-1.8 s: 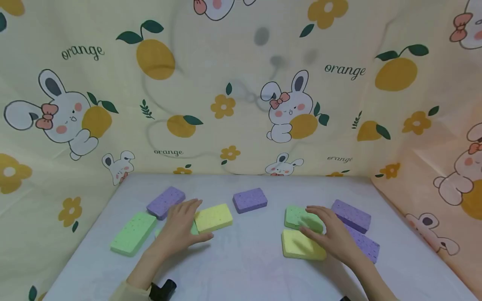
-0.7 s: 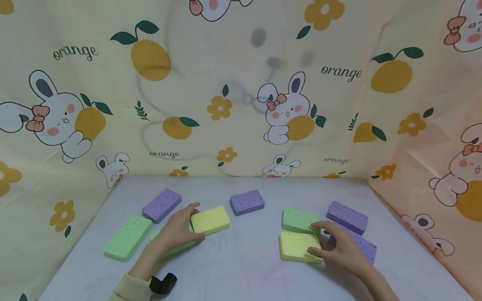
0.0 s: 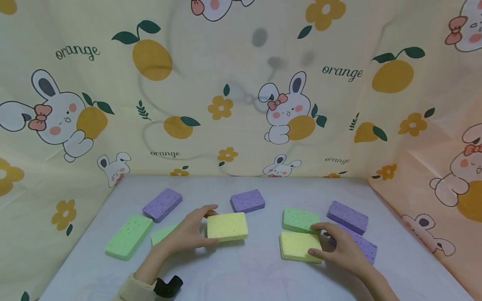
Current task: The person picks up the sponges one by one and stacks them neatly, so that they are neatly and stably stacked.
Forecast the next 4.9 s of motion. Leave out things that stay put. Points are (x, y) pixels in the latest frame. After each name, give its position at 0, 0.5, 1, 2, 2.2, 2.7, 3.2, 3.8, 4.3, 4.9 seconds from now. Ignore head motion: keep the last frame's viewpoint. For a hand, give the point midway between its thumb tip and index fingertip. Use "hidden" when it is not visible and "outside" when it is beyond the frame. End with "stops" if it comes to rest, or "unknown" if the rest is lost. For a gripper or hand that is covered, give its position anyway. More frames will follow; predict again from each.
yellow sponge: (227, 227) (236, 244) (236, 245) (239, 245) (239, 246) (239, 250) (239, 254) stops
yellow sponge: (301, 247) (301, 247) (301, 246) (280, 232) (263, 231) (246, 234) (242, 236) stops
left hand: (225, 223) (235, 237) (235, 240) (235, 239) (235, 239) (236, 242) (236, 240) (234, 238) stops
right hand: (316, 239) (314, 242) (313, 246) (295, 234) (277, 231) (260, 233) (257, 236) (254, 238) stops

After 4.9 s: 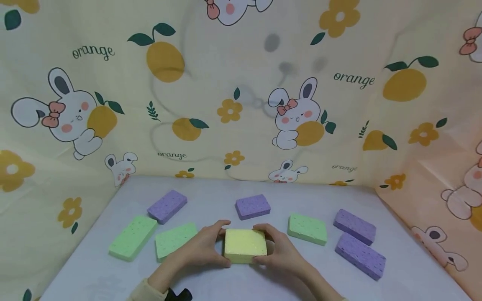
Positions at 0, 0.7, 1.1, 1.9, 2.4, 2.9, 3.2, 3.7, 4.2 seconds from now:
purple sponge: (253, 207) (253, 207) (253, 207) (253, 206) (253, 207) (253, 207) (252, 207) (244, 199) (246, 229)
left hand: (239, 241) (233, 217) (242, 201) (249, 203) (248, 205) (249, 206) (248, 204) (237, 200) (238, 225)

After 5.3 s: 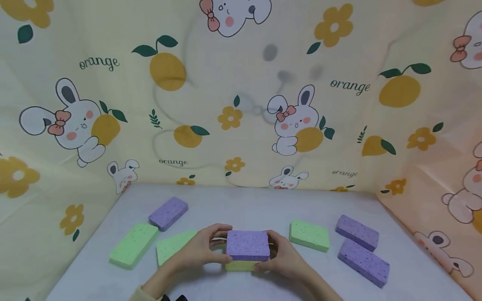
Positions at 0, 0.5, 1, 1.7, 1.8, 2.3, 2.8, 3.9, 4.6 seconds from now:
right hand: (262, 250) (262, 251) (262, 250) (321, 233) stops

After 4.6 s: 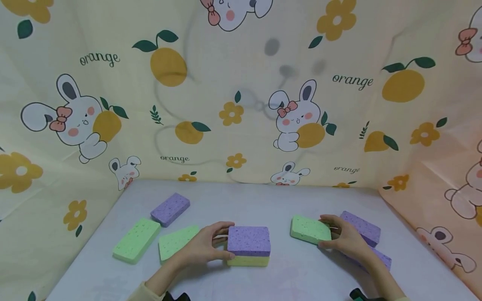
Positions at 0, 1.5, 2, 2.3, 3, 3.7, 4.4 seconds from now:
purple sponge: (249, 241) (246, 251) stops
green sponge: (310, 230) (253, 233) stops
left hand: (241, 238) (241, 239) (242, 239) (242, 239) (242, 238) (243, 239) (190, 236)
right hand: (324, 229) (270, 233) (265, 232) stops

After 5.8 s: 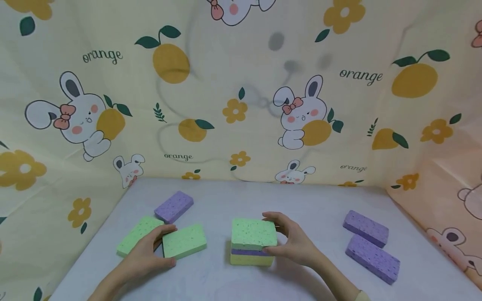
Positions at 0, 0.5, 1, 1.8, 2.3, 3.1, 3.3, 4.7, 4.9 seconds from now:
green sponge: (254, 233) (254, 234) (254, 234) (254, 234) (254, 234) (254, 246) stops
green sponge: (185, 241) (185, 242) (185, 242) (186, 243) (192, 234) (251, 226) (255, 227) stops
left hand: (183, 243) (184, 243) (184, 242) (184, 242) (190, 235) (247, 225) stops

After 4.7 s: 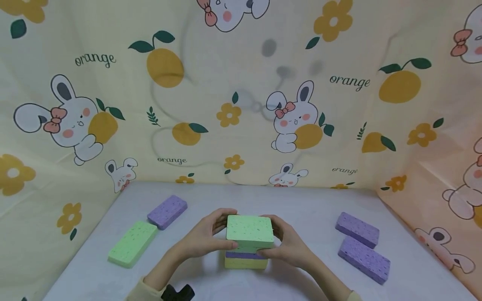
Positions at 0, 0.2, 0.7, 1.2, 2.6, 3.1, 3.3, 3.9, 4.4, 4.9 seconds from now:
purple sponge: (364, 260) (364, 260) (364, 260) (364, 260) (362, 256) (360, 256) (358, 256) (343, 259) (335, 262) (325, 264)
right hand: (264, 235) (264, 236) (265, 235) (321, 248) (370, 254) (367, 255) (363, 254) (348, 256) (340, 258) (331, 259)

